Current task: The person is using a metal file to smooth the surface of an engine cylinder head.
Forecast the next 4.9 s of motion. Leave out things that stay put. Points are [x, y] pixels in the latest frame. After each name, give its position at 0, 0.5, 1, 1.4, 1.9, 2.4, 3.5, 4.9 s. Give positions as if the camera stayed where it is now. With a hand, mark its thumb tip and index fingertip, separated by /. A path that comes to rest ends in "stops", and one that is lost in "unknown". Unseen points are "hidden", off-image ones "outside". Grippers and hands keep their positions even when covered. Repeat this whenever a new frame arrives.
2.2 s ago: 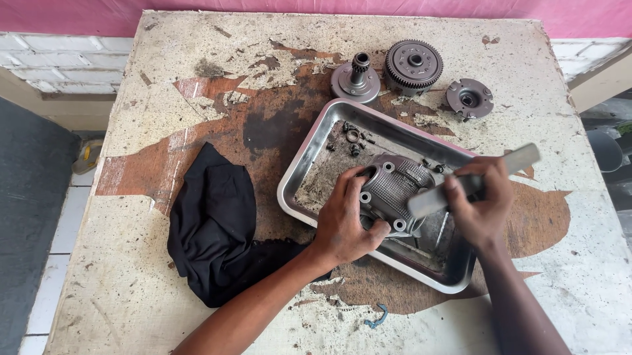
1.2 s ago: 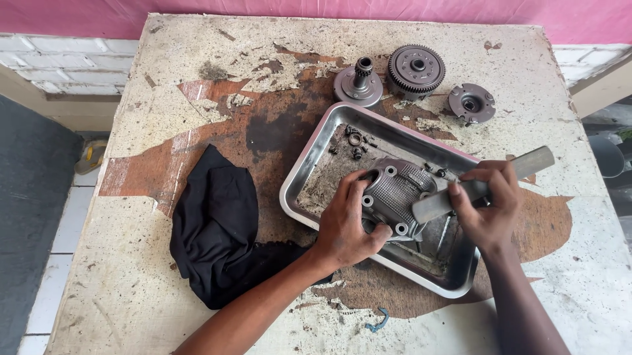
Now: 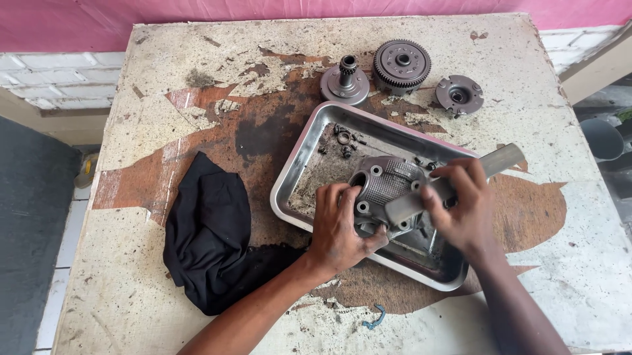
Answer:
flat grey metal file: [454, 183] [444, 191] [448, 188] [462, 180] [454, 184] [445, 192] [431, 193] [435, 188]
left hand: [382, 225]/[363, 191] [382, 229]/[369, 207] [390, 235]/[379, 221] [400, 237]/[361, 169] [399, 240]/[362, 172] [398, 234]/[362, 172] [393, 238]/[361, 175] [392, 239]/[360, 177]
right hand: [419, 192]/[429, 175] [404, 201]/[421, 185] [414, 194]/[430, 181] [434, 183]/[443, 177] [419, 195]/[431, 181] [408, 200]/[423, 183] [392, 241]/[405, 175] [372, 253]/[391, 178]

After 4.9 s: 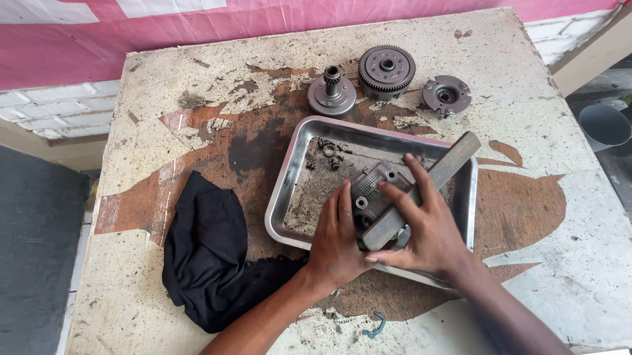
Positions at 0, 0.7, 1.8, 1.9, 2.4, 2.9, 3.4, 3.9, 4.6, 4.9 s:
flat grey metal file: [422, 191] [417, 195] [422, 187] [427, 183] [429, 183] [437, 175] [417, 191] [445, 168] [425, 183] [441, 170]
right hand: [363, 260]/[377, 183] [365, 270]/[373, 190] [374, 265]/[377, 182] [378, 259]/[382, 175] [377, 258]/[384, 177] [387, 247]/[395, 167] [367, 267]/[375, 186] [392, 232]/[406, 158] [374, 259]/[380, 176] [390, 236]/[402, 160]

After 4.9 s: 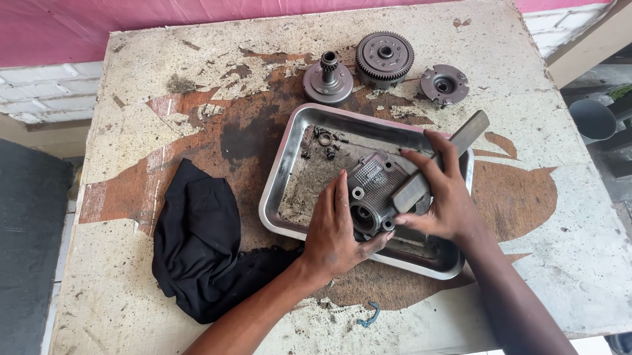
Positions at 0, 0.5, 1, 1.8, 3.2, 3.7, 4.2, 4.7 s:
flat grey metal file: [440, 162] [418, 181] [437, 164] [434, 170] [421, 174] [440, 156] [411, 182] [441, 156]
right hand: [387, 228]/[400, 151] [367, 263]/[369, 180] [387, 234]/[395, 157] [379, 229]/[392, 154] [369, 252]/[379, 171] [398, 235]/[399, 158] [366, 262]/[371, 189] [397, 229]/[404, 159]

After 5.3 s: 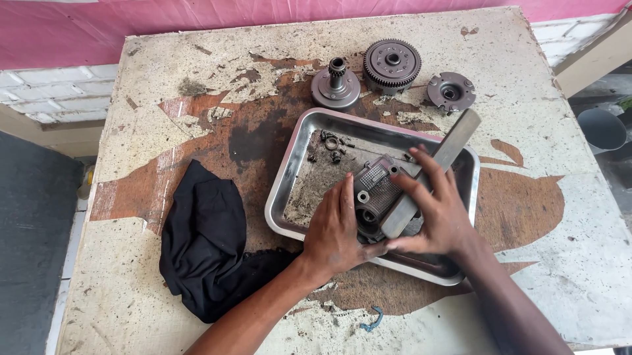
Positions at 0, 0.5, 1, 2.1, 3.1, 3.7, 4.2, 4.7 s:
flat grey metal file: [431, 174] [431, 174] [442, 165] [438, 169] [451, 164] [437, 174] [432, 171] [446, 158]
right hand: [383, 251]/[389, 178] [380, 246]/[391, 175] [391, 238]/[400, 167] [384, 242]/[396, 170] [396, 214]/[414, 160] [379, 229]/[395, 162] [382, 228]/[394, 159] [391, 216]/[411, 145]

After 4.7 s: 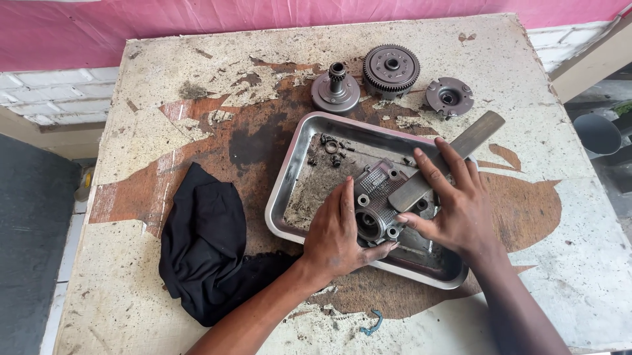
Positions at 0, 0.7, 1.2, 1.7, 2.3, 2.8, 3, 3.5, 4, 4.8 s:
flat grey metal file: [446, 162] [427, 172] [418, 178] [432, 167] [446, 172] [433, 173] [421, 176] [412, 178] [442, 159] [433, 161]
left hand: [390, 243]/[350, 178] [391, 240]/[349, 177] [386, 241]/[349, 179] [390, 241]/[351, 177] [392, 243]/[352, 177] [391, 239]/[352, 177] [382, 234]/[352, 177] [370, 238]/[350, 178] [392, 242]/[352, 177] [392, 242]/[351, 178]
right hand: [392, 219]/[412, 149] [382, 238]/[394, 166] [370, 239]/[382, 183] [382, 217]/[397, 166] [383, 209]/[406, 168] [379, 219]/[404, 178] [368, 228]/[393, 189] [364, 236]/[378, 198] [390, 202]/[412, 168] [382, 212]/[396, 174]

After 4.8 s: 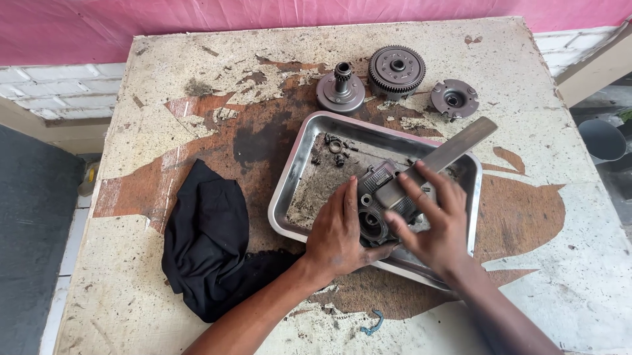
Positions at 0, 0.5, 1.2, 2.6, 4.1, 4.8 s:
flat grey metal file: [436, 163] [442, 156] [415, 174] [450, 163] [454, 156] [429, 169]
left hand: [394, 243]/[353, 177] [390, 243]/[354, 178] [376, 237]/[355, 178] [392, 242]/[354, 179] [390, 243]/[353, 177] [385, 237]/[353, 178]
right hand: [384, 212]/[399, 174] [406, 198]/[411, 169] [369, 233]/[380, 196] [392, 201]/[408, 172] [398, 197]/[414, 167] [380, 217]/[393, 184]

